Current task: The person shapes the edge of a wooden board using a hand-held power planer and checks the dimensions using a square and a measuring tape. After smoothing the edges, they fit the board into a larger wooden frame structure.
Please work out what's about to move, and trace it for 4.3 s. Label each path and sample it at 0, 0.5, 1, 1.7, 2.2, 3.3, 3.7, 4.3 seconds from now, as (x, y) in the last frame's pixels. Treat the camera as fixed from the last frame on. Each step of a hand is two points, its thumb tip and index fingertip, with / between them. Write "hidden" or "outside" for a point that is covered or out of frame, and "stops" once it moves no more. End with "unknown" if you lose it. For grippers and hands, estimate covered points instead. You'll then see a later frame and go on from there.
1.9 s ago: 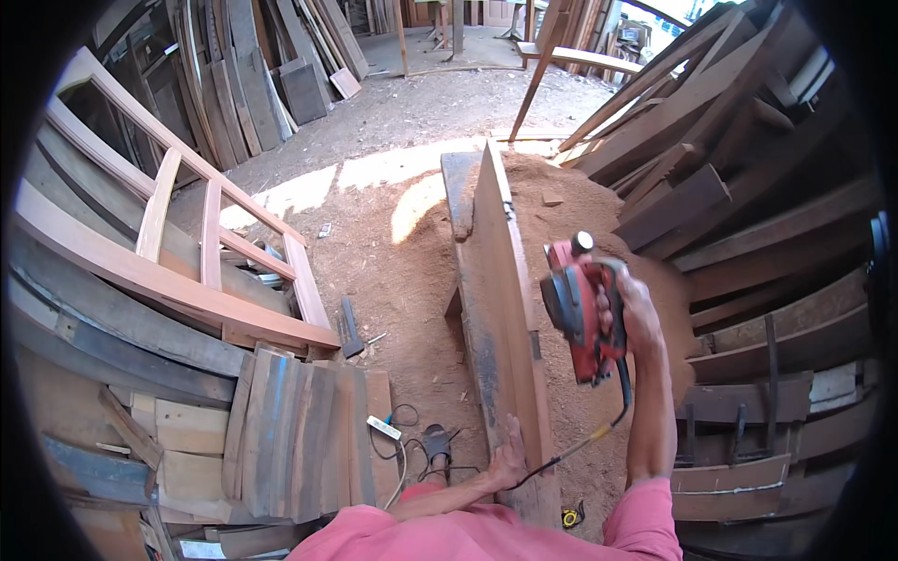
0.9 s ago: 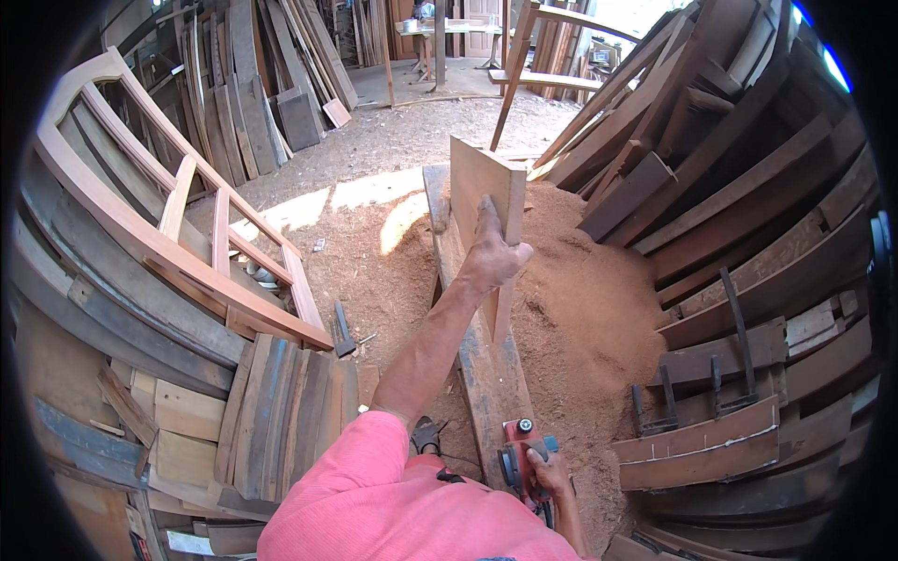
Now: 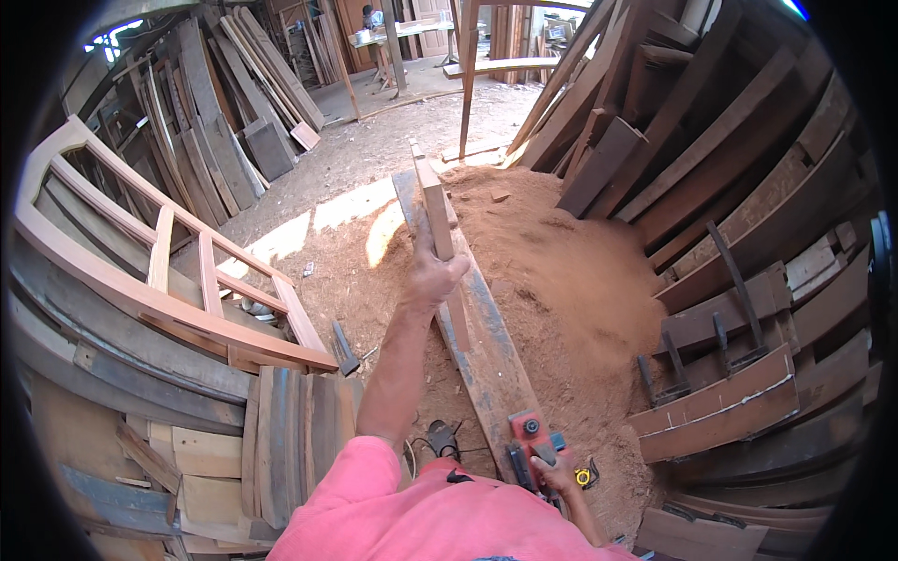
wide wooden board: (436, 224) (433, 236) (463, 280) (461, 286) (463, 303) (446, 295) (444, 282) (435, 253)
metal try square with dark handle: hidden hidden hidden hidden (638, 558) outside (645, 363) (390, 275)
left hand: (461, 259)/(433, 209) (459, 274)/(442, 228) (515, 397)/(480, 352) (506, 406)/(473, 357) (479, 394)/(462, 351) (466, 394)/(451, 373) (472, 386)/(453, 348) (468, 363)/(434, 304)
right hand: (531, 460)/(535, 467) (532, 463)/(541, 462) (492, 387)/(510, 363) (476, 397)/(492, 380) (640, 515)/(634, 517) outside (649, 408)/(647, 400) (454, 278)/(453, 272)

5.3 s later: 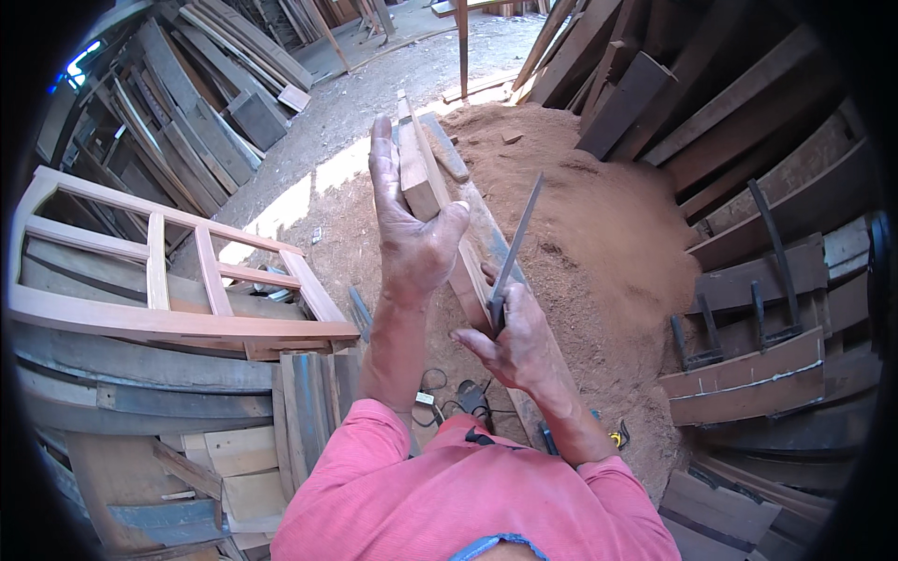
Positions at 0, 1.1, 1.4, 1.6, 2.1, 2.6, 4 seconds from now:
wide wooden board: (432, 196) (629, 301) (573, 198) (486, 144) (425, 132) (423, 150) (473, 252)
metal try square with dark handle: (514, 255) (780, 297) hidden (784, 200) (556, 209) (542, 267) hidden
left hand: (457, 208)/(379, 121) (689, 212)/(599, 19) outside outside (329, 122)/(314, 35) (396, 120)/(387, 96) (448, 135)/(424, 117)
right hand: (463, 328)/(494, 288) (739, 361)/(787, 350) unknown

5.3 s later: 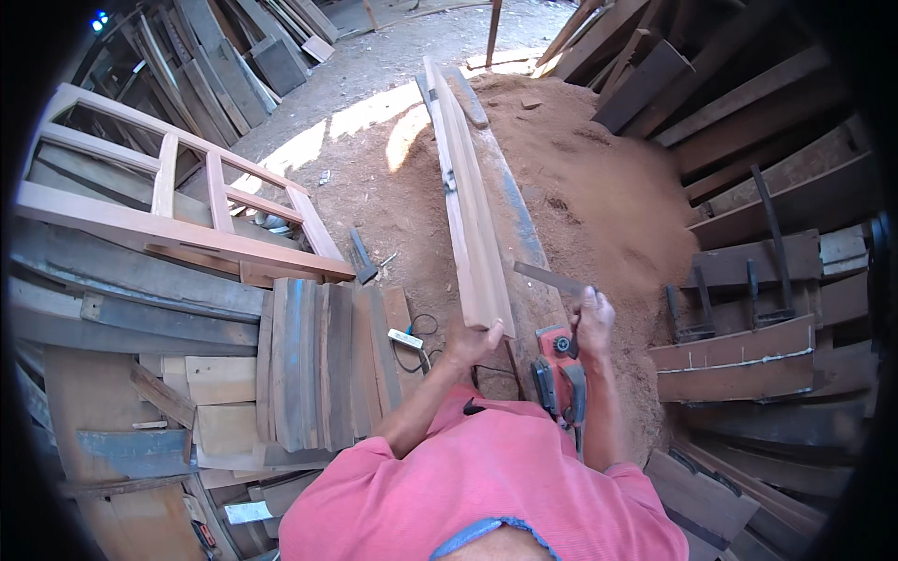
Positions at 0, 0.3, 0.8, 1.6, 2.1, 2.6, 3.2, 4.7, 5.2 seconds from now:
red electric hand planer: (560, 376) (560, 376) (560, 376) (560, 376) (560, 376) (560, 376) (560, 376) (563, 373) (567, 326)
wide wooden board: (467, 210) (436, 161) (444, 157) (467, 156) (462, 140) (461, 157) (494, 203) (484, 190) (481, 190)
metal try square with dark handle: (551, 279) (598, 291) (546, 124) (484, 94) (577, 368) (590, 451) stops
left hand: (495, 328)/(492, 305) (433, 202)/(423, 158) (444, 202)/(435, 155) (487, 198)/(453, 133) (479, 153)/(453, 100) (479, 203)/(450, 140) (533, 335)/(510, 291) (519, 306)/(491, 263) (523, 300)/(495, 262)
right hand: (582, 291)/(579, 305) (594, 304)/(594, 300) (597, 215)/(598, 202) (555, 160)/(552, 151) (628, 377)/(626, 389) (572, 465)/(577, 464) (547, 311)/(559, 294) (567, 363)/(566, 363) (595, 324)/(575, 316)

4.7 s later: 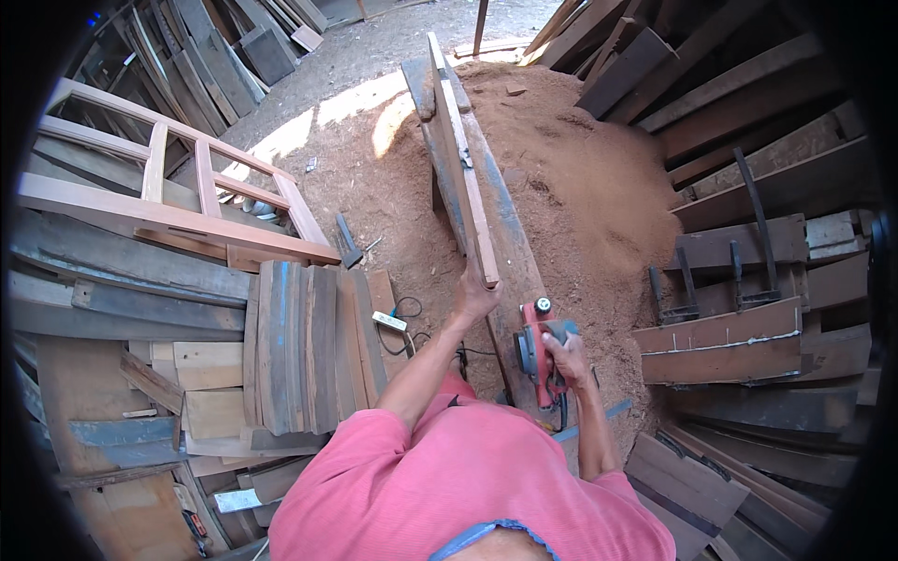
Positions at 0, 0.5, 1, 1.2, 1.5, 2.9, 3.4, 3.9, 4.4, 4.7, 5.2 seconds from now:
red electric hand planer: (544, 351) (537, 311) (498, 312) (483, 251) (468, 174) (451, 107) (481, 196) (491, 308) (459, 167) (445, 107) (480, 118)
wide wooden board: (462, 168) (458, 168) (458, 161) (453, 146) (448, 137) (468, 184) (453, 149) (460, 163) (449, 122) (463, 182) (462, 167)
left hand: (497, 281)/(469, 239) (501, 275)/(473, 237) (501, 280)/(482, 252) (502, 280)/(487, 255) (504, 282)/(472, 240) (504, 288)/(469, 250) (510, 284)/(485, 249) (502, 281)/(501, 263) (510, 293)/(486, 255) (504, 292)/(469, 255) (504, 294)/(472, 256)
right hand: (546, 338)/(545, 338) (565, 285)/(546, 281) (511, 300)/(505, 304) (494, 228)/(493, 241) (473, 138)/(466, 148) (459, 72)/(456, 91) (496, 162)/(487, 175) (507, 302)/(503, 316) (472, 145)/(468, 159) (451, 75)/(454, 99) (498, 87)/(488, 100)

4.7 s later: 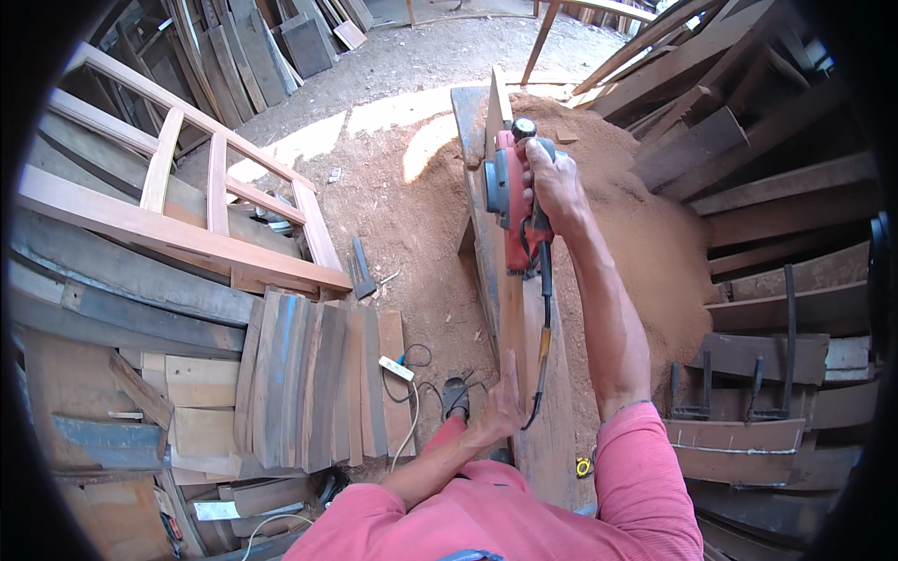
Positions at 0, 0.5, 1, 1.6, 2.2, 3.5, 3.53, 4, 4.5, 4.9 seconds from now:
red electric hand planer: (519, 194) (565, 232) (576, 425) (568, 434) (573, 435) (599, 442) (594, 446) (563, 435) (554, 298) (540, 214)
wide wooden board: (511, 266) (512, 245) (513, 207) (527, 207) (542, 191) (527, 247) (526, 245) (521, 247) (514, 195) (514, 263)
left hand: (533, 396)/(505, 354) (531, 394)/(506, 352) (528, 314)/(501, 253) (543, 195)/(525, 136) (580, 200)/(521, 121) (542, 382)/(519, 338) (541, 381)/(519, 338) (538, 388)/(536, 362) (558, 393)/(539, 345) (548, 398)/(518, 350)
right hand: (528, 144)/(523, 172) (588, 182)/(569, 191) (577, 400)/(571, 404) (568, 411)/(565, 425) (573, 411)/(568, 420) (629, 443)/(607, 436) (621, 448)/(599, 440) (583, 438)/(570, 439) (570, 268)/(554, 275) (553, 173)/(540, 186)

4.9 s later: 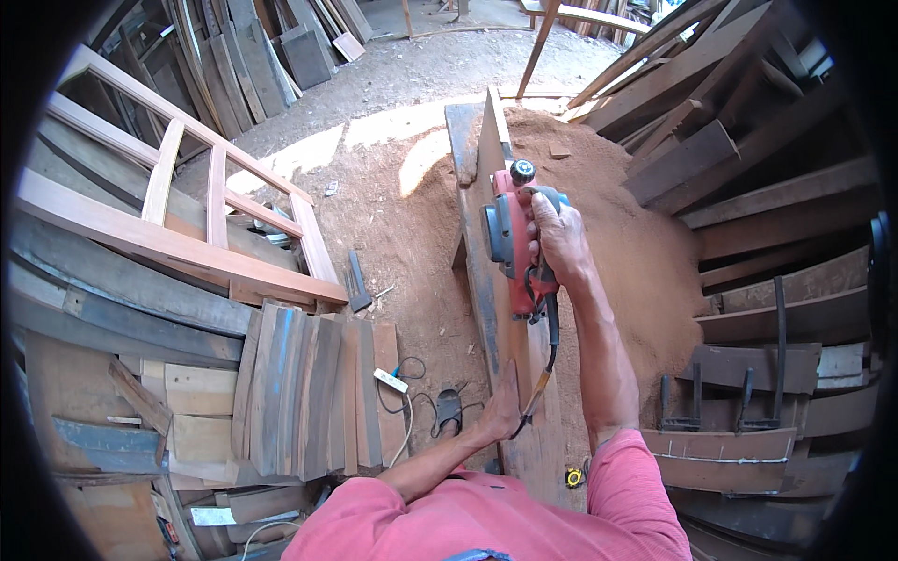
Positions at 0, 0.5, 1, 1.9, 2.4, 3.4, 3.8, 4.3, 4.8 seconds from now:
red electric hand planer: (523, 236) (507, 157) (499, 115) (515, 116) (616, 398) (544, 439) (543, 436) (542, 433) (550, 438)
wide wooden board: (502, 280) (513, 276) (516, 266) (516, 248) (505, 263) (499, 219) (497, 219) (491, 229) (512, 239)
left hand: (536, 411)/(506, 364) (520, 413)/(507, 371) (519, 418)/(509, 379) (527, 409)/(508, 360) (529, 418)/(506, 363) (507, 228)/(457, 120) (509, 234)/(486, 150) (501, 233)/(452, 134) (500, 217)/(485, 160)
right hand: (536, 197)/(524, 208) (523, 128)/(512, 139) (512, 83)/(505, 97) (553, 90)/(540, 104) (629, 384)/(623, 384) (543, 418)/(537, 423) (541, 419)/(536, 422) (546, 425)/(547, 421) (544, 537)/(560, 533)

